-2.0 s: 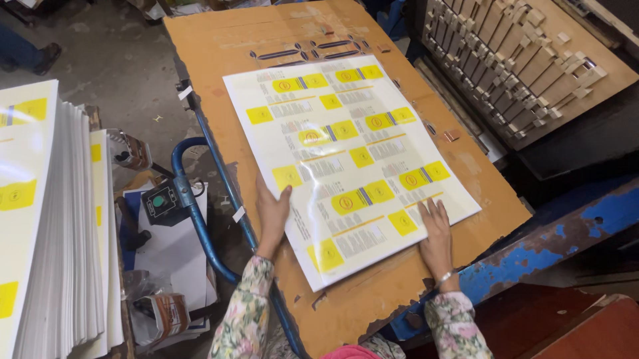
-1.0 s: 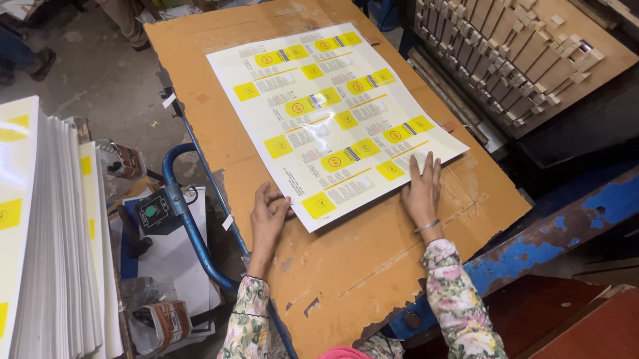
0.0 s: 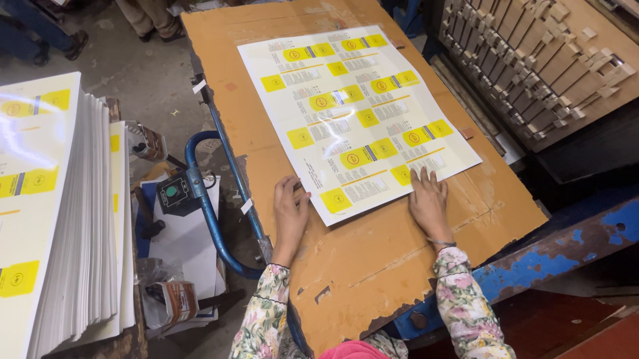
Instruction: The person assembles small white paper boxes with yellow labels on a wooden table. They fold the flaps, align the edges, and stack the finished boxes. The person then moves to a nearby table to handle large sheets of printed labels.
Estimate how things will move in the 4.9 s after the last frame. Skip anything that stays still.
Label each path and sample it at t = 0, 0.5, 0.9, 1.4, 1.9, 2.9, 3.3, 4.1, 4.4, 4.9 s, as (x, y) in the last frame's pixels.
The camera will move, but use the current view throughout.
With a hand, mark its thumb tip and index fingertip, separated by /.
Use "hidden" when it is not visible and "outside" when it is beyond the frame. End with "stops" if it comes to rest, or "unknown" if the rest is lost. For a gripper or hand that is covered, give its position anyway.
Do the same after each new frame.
white sheet printed with yellow labels: (353, 117) (356, 117) (356, 112) (353, 112) (349, 117) (351, 117) (354, 114) (378, 98) (410, 87) (327, 179)
left hand: (307, 194)/(299, 180) (369, 226)/(358, 191) (371, 212)/(362, 179) (368, 211)/(358, 176) (368, 208)/(357, 174) (371, 204)/(359, 170) (310, 182)/(293, 155) (353, 199)/(333, 162) (349, 207)/(336, 168) (282, 268)/(289, 249)
right hand: (413, 190)/(414, 171) (400, 178)/(417, 156) (366, 157)/(395, 132) (366, 86)/(383, 72) (376, 83)/(402, 75) (433, 157)/(457, 148) (472, 167)/(505, 161) (450, 122)/(458, 102) (429, 37)/(413, 13) (331, 273)/(320, 257)

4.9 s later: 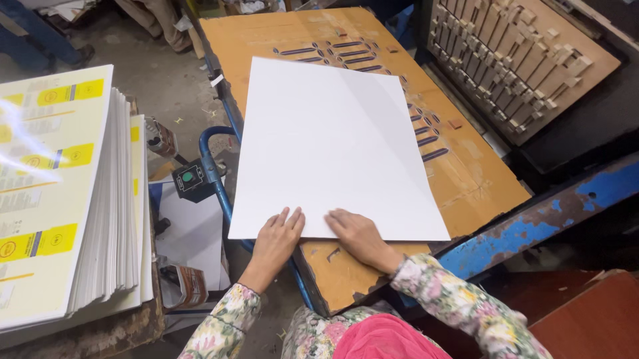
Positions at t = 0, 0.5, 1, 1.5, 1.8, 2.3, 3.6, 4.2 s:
white sheet printed with yellow labels: (332, 150) (329, 142) (327, 146) (331, 152) (366, 190) (365, 144) (407, 62) (363, 122)
left hand: (294, 229)/(300, 213) (319, 194)/(297, 200) (324, 227)/(305, 229) (333, 248)/(325, 215) (321, 178)/(330, 159) (322, 235)/(328, 222) (166, 187)/(185, 166) (259, 147)/(264, 145)
right hand: (337, 231)/(328, 217) (353, 194)/(365, 194) (356, 221)/(371, 223) (380, 229)/(358, 214) (466, 223)/(435, 214) (342, 94)/(345, 78) outside (452, 172)/(448, 172)

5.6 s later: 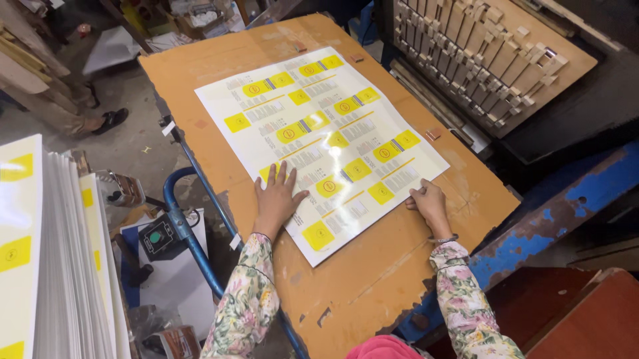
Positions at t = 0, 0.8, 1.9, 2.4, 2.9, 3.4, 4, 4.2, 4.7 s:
left hand: (309, 194)/(294, 170) (312, 178)/(304, 157) (296, 172)/(276, 152) (291, 171)/(277, 153) (289, 169)/(275, 150) (289, 167)/(277, 148) stops
right hand: (413, 192)/(421, 181) (404, 177)/(416, 163) (358, 134)/(372, 117) (351, 180)/(352, 147) (362, 221)/(339, 196) (373, 173)/(382, 149) (382, 163)/(391, 143) (385, 157)/(394, 138) (377, 152)/(394, 136)

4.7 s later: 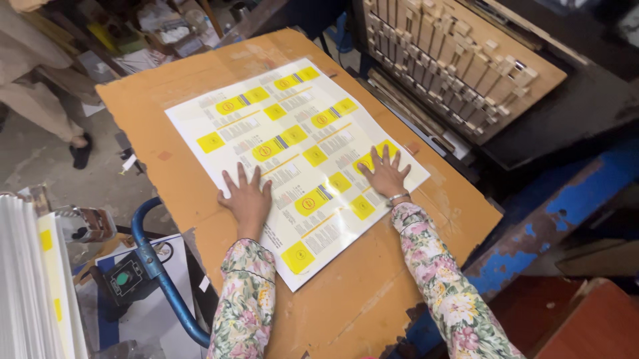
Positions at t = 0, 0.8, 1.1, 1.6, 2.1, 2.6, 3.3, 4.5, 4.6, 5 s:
left hand: (268, 183)/(256, 167) (276, 181)/(258, 162) (276, 181)/(259, 162) (274, 185)/(258, 163) (278, 184)/(261, 165) (279, 176)/(261, 158) (309, 228)/(288, 191) unknown
right hand: (358, 167)/(374, 148) (305, 109)/(323, 94) (277, 104)/(287, 88) (271, 89)/(281, 71) (335, 121)/(353, 106) (396, 181)/(413, 163) (343, 249)/(348, 214) (400, 323)/(403, 294) (411, 350)/(416, 318) outside

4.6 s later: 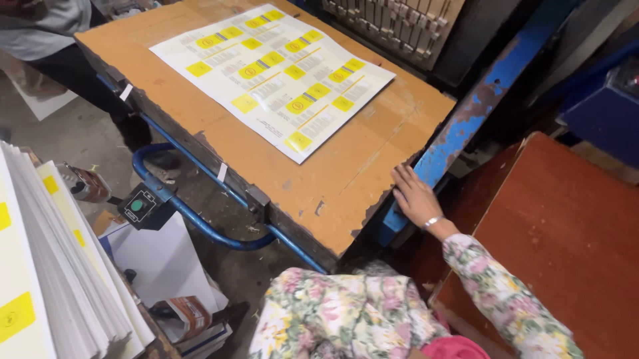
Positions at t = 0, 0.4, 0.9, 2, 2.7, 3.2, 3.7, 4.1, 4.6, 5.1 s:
left hand: outside outside (234, 261)/(235, 252) (164, 214)/(135, 197) (173, 207)/(153, 197) (182, 203)/(155, 192) (183, 200)/(153, 187) (187, 199)/(152, 186) (187, 159)/(160, 155) (328, 157)/(307, 124)
right hand: (395, 194)/(395, 171) (442, 286)/(451, 261) (432, 279)/(449, 251) (433, 260)/(450, 254) (429, 253)/(443, 246) (427, 257)/(439, 251) (422, 258)/(433, 252) stops

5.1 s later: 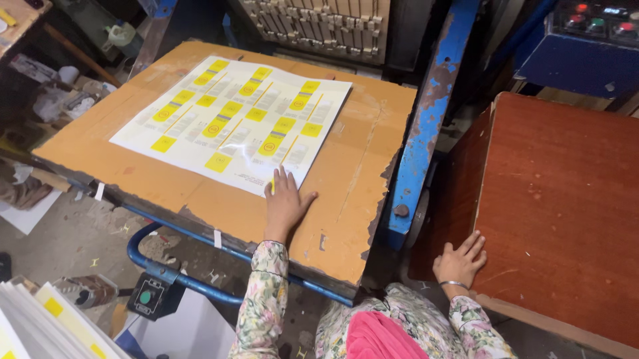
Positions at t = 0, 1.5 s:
left hand: (317, 194)/(285, 168) (298, 190)/(290, 177)
right hand: (442, 257)/(449, 249) (446, 252)/(438, 237)

